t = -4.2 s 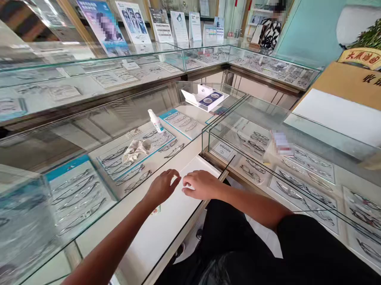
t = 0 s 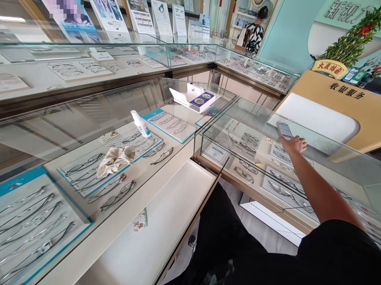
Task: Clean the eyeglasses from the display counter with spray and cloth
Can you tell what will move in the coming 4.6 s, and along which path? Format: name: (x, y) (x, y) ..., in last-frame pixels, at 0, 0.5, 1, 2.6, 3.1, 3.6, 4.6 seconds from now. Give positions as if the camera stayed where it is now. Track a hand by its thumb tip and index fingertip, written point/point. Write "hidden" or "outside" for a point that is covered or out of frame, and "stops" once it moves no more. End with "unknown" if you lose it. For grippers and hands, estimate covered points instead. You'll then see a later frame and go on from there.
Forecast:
bunch of pink clear eyeglasses: (177, 127) (177, 127) (177, 127) (177, 127) (177, 127) (178, 128) (181, 191)
right hand: (280, 138)/(295, 138) (217, 173)/(214, 164) (183, 159)/(177, 144) unknown

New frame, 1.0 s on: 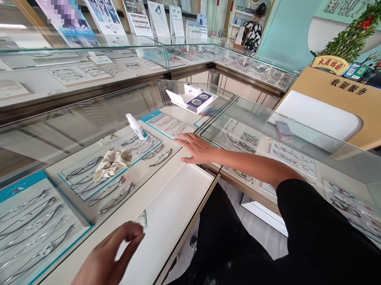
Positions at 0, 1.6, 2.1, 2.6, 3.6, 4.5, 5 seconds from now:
bunch of pink clear eyeglasses: (176, 128) (176, 128) (176, 128) (177, 130) (179, 193) (152, 163) (145, 153)

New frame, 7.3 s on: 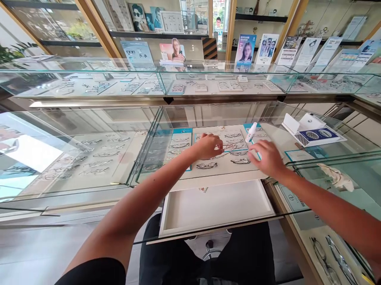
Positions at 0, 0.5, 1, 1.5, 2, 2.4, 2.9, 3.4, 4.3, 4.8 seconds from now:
small white spray bottle: (251, 133) (252, 129) (268, 121) stops
bunch of pink clear eyeglasses: (229, 148) (240, 148) (254, 150) (257, 145) (251, 145) (249, 149) stops
left hand: (222, 150)/(220, 152) (235, 153)/(231, 154) (251, 153)/(247, 154) (251, 146)/(250, 144) (246, 142)/(248, 139) (231, 145)/(228, 147) (182, 137)/(181, 139) (180, 136)/(178, 140) stops
right hand: (248, 152)/(248, 151) (246, 135)/(252, 133) (264, 123)/(267, 124) (270, 122)/(282, 118) (261, 158)/(264, 156) (235, 193)/(233, 191) (230, 144)/(228, 145) (258, 133)/(258, 133) (257, 134)/(256, 135) (254, 133)/(254, 136)

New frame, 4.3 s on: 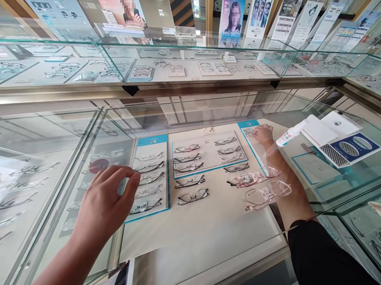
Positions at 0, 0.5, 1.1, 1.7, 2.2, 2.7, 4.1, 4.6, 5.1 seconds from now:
pale thin-framed eyeglasses: (255, 134) (252, 135) (194, 237) (252, 155) (251, 147) (253, 151) (262, 157) stops
black-framed eyeglasses: (240, 182) (240, 182) (240, 182) (240, 182) (240, 182) (240, 182) (240, 182) (240, 182) (235, 202)
left hand: (136, 174)/(136, 181) (140, 171)/(139, 180) (142, 168)/(149, 166) (126, 185)/(121, 181) (129, 183)/(121, 185) (128, 183)/(120, 185) (120, 179)/(93, 174) (119, 180)/(96, 174) (120, 178)/(99, 172)
right hand: (255, 134)/(254, 136) (253, 135)/(252, 138) (206, 230)/(206, 233) (249, 152)/(251, 155) (253, 147)/(253, 149) (256, 150)/(254, 152) (243, 175)/(239, 170) (235, 171)/(233, 165) (237, 199)/(237, 194)

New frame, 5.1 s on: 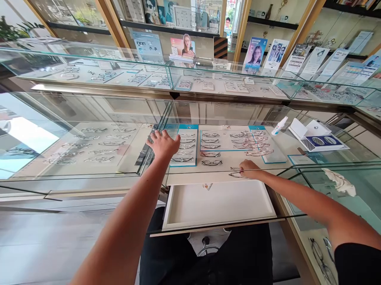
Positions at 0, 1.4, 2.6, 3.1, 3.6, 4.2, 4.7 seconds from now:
black-framed eyeglasses: (238, 173) (223, 151) (228, 151) stops
grey thin-framed eyeglasses: (240, 150) (240, 150) (240, 150) (238, 151) (237, 152) (220, 199) (222, 133)
right hand: (239, 174)/(239, 171) (231, 149)/(228, 150) unknown

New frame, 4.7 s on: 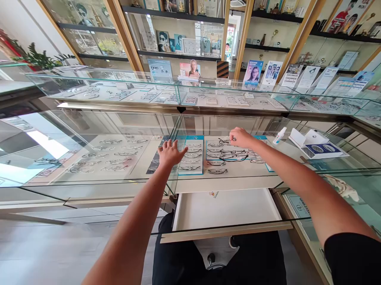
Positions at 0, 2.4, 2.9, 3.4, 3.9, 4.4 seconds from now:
dark thin-framed eyeglasses: hidden (244, 152) (239, 156) (234, 161) (209, 195) (226, 136)

